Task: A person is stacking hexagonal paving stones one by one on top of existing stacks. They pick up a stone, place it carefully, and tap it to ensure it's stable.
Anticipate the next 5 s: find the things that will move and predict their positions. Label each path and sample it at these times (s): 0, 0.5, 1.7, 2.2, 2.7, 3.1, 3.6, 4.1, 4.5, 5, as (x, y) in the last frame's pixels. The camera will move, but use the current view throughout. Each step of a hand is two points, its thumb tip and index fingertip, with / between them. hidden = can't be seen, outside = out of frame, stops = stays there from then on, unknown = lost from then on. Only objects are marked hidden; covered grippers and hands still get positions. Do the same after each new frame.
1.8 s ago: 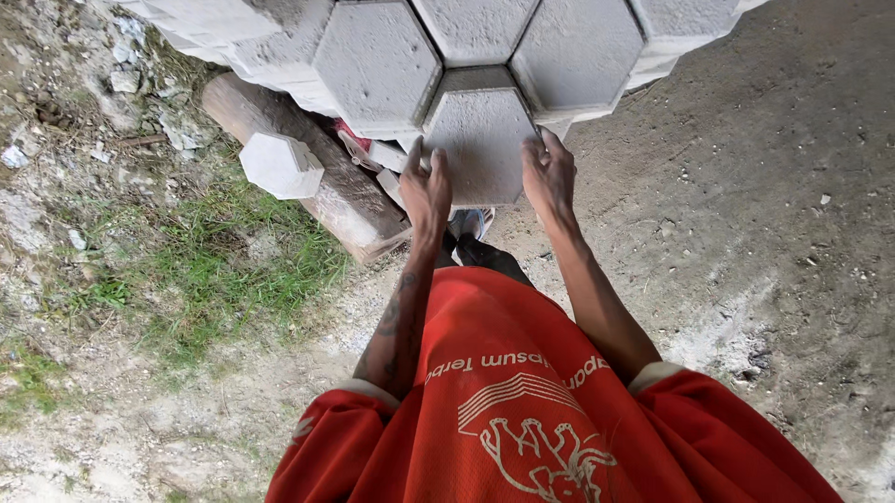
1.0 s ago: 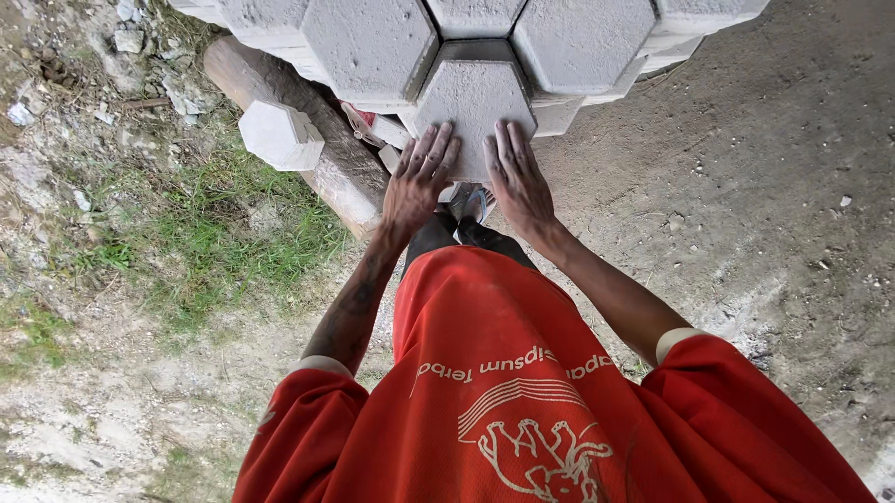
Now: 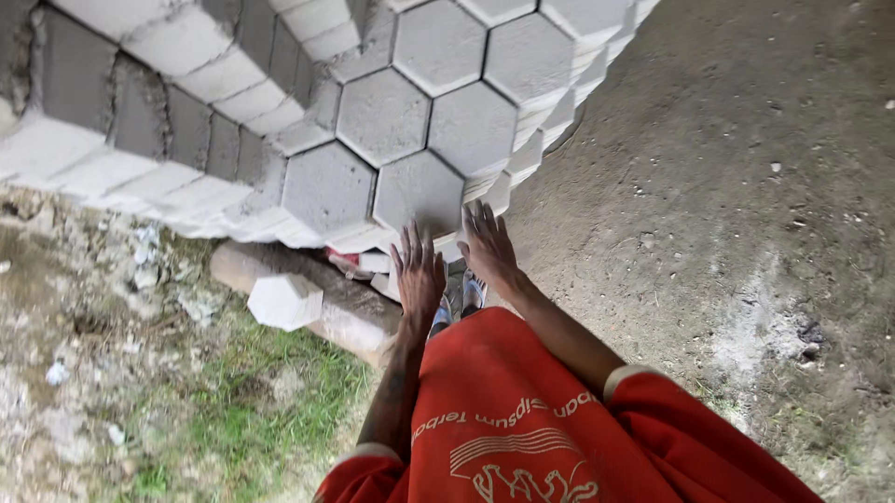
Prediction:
left hand: (439, 255)/(428, 227) (538, 249)/(542, 239) outside outside outside outside outside outside outside outside
right hand: (459, 245)/(464, 209) (583, 244)/(583, 228) outside outside outside outside outside outside outside outside

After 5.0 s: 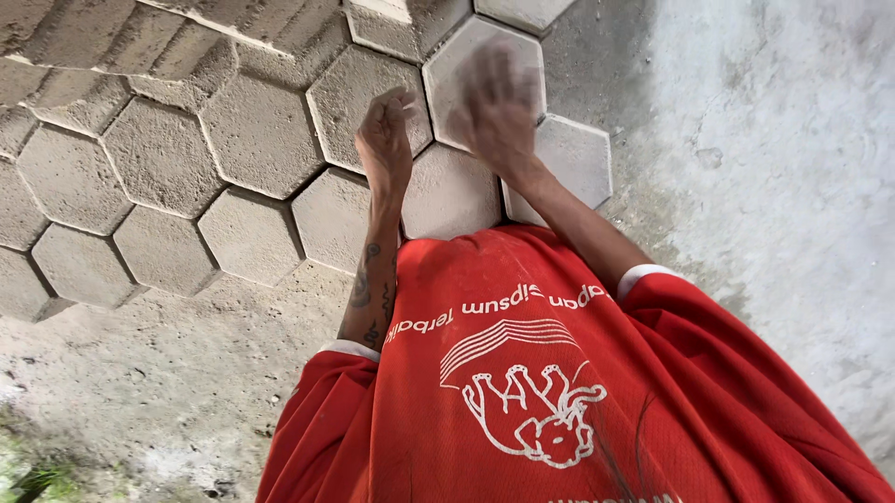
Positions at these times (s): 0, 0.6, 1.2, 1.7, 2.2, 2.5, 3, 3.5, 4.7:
left hand: (396, 101)/(404, 91) (426, 72)/(435, 57) (440, 129)/(413, 87) (361, 118)/(335, 88) (339, 160)/(321, 131) (327, 169)/(311, 142) (326, 165)/(311, 142) (325, 185)/(310, 155) (251, 156)/(245, 120)
right hand: (445, 107)/(463, 58) (501, 49)/(515, 4) (471, 88)/(489, 39) (398, 83)/(401, 37) (400, 120)/(422, 67) (381, 164)/(383, 112) (372, 206)/(364, 171) (382, 199)/(377, 168) (334, 181)/(355, 158)

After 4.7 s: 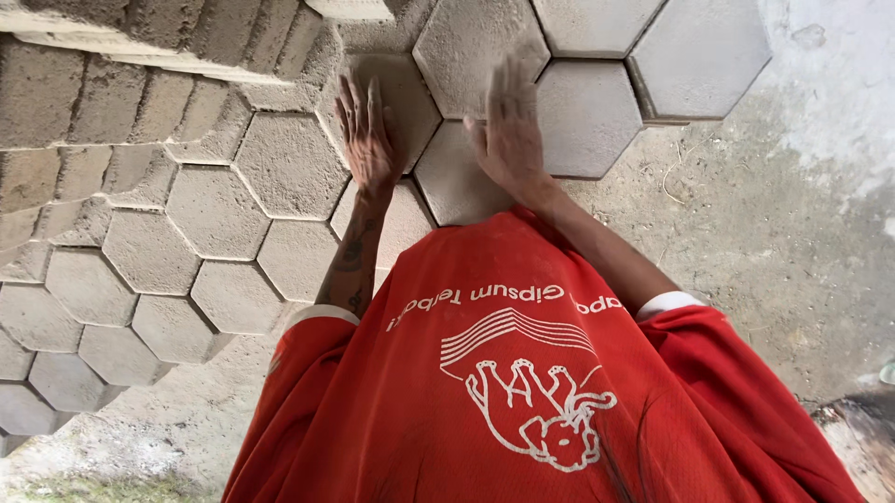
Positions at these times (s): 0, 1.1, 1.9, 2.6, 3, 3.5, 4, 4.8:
left hand: (384, 111)/(370, 77) (367, 98)/(349, 64) (367, 103)/(351, 68) (368, 104)/(351, 70) (363, 103)/(346, 67) (327, 124)/(307, 92) (321, 174)/(298, 147) (326, 189)/(311, 163)
right hand: (470, 113)/(500, 67) outside (381, 83)/(370, 51) (425, 99)/(412, 87) (426, 96)/(418, 90) (385, 97)/(385, 51) (366, 110)/(365, 64) (379, 148)/(370, 104)

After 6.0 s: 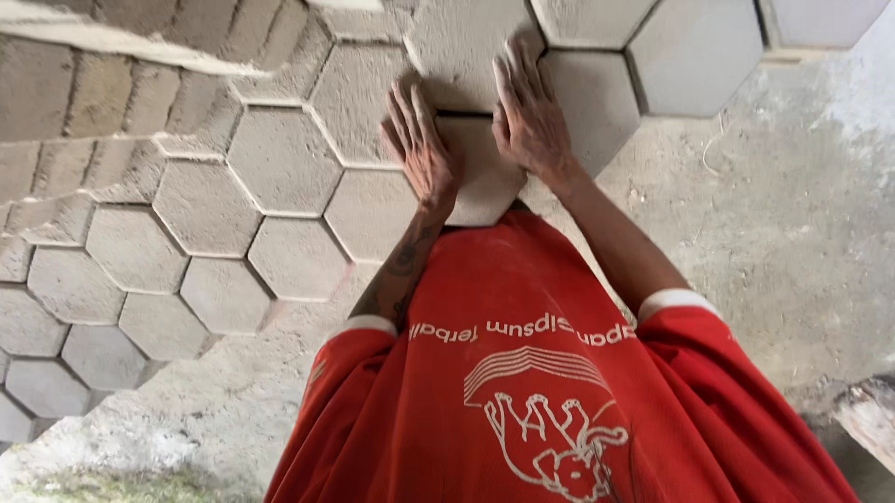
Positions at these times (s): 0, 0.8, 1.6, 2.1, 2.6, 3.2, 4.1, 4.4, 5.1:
left hand: (439, 128)/(413, 90) (428, 90)/(388, 55) (375, 106)/(355, 70) (370, 102)/(350, 66) (371, 104)/(353, 69) (435, 75)/(414, 25) (409, 80)/(389, 43) (415, 78)/(393, 43) (406, 72)/(386, 37)
right hand: (501, 104)/(497, 57) (504, 84)/(522, 38) (436, 76)/(428, 29) outside outside (468, 45)/outside (432, 50)/(424, 5) (454, 36)/outside outside

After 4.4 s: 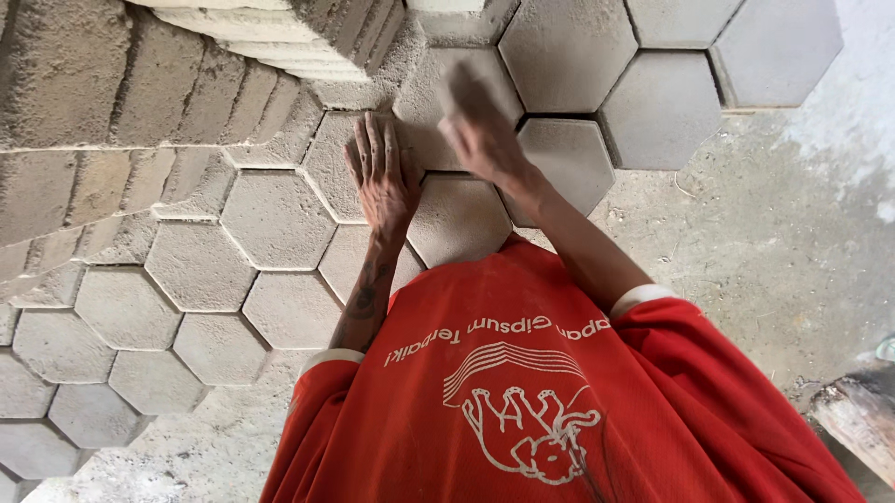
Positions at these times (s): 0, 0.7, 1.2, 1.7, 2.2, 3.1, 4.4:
left hand: (409, 153)/(388, 123) (401, 151)/(382, 121) (394, 153)/(373, 122) (392, 153)/(372, 123) (397, 156)/(377, 128) (427, 109)/(381, 77) (333, 220)/(306, 198)
right hand: (444, 116)/(446, 81) (442, 58)/(479, 8) (388, 79)/(386, 35) (394, 70)/(387, 34) (379, 113)/(374, 93) (432, 94)/(424, 59) (378, 151)/(376, 103)

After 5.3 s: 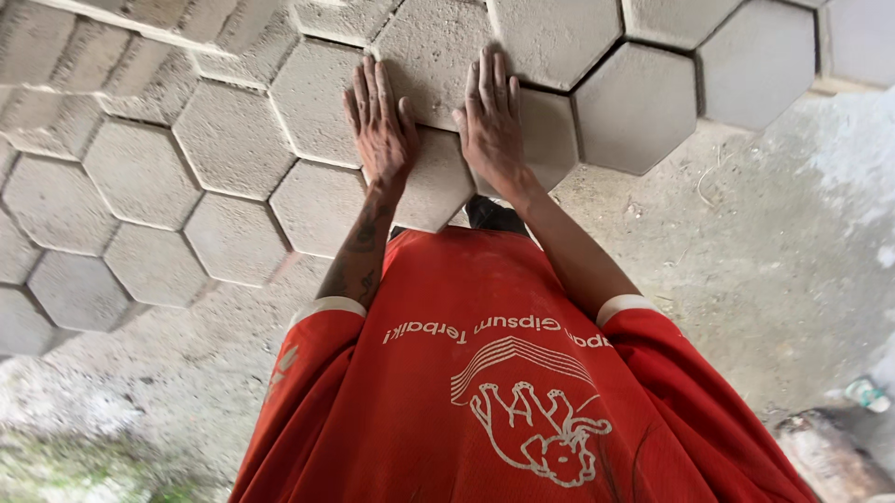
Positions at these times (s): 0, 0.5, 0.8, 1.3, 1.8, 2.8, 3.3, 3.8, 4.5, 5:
left hand: (405, 100)/(377, 64) (395, 107)/(369, 72) (364, 92)/(358, 57) (357, 74)/(353, 41) (329, 68)/(312, 34) (321, 64)/(307, 30) stops
right hand: (454, 110)/(472, 64) (436, 126)/(438, 86) (421, 120)/(422, 83) (432, 52)/(450, 10) outside outside (374, 51)/outside (357, 121)/(349, 49) (399, 73)/(423, 21) (405, 9)/outside

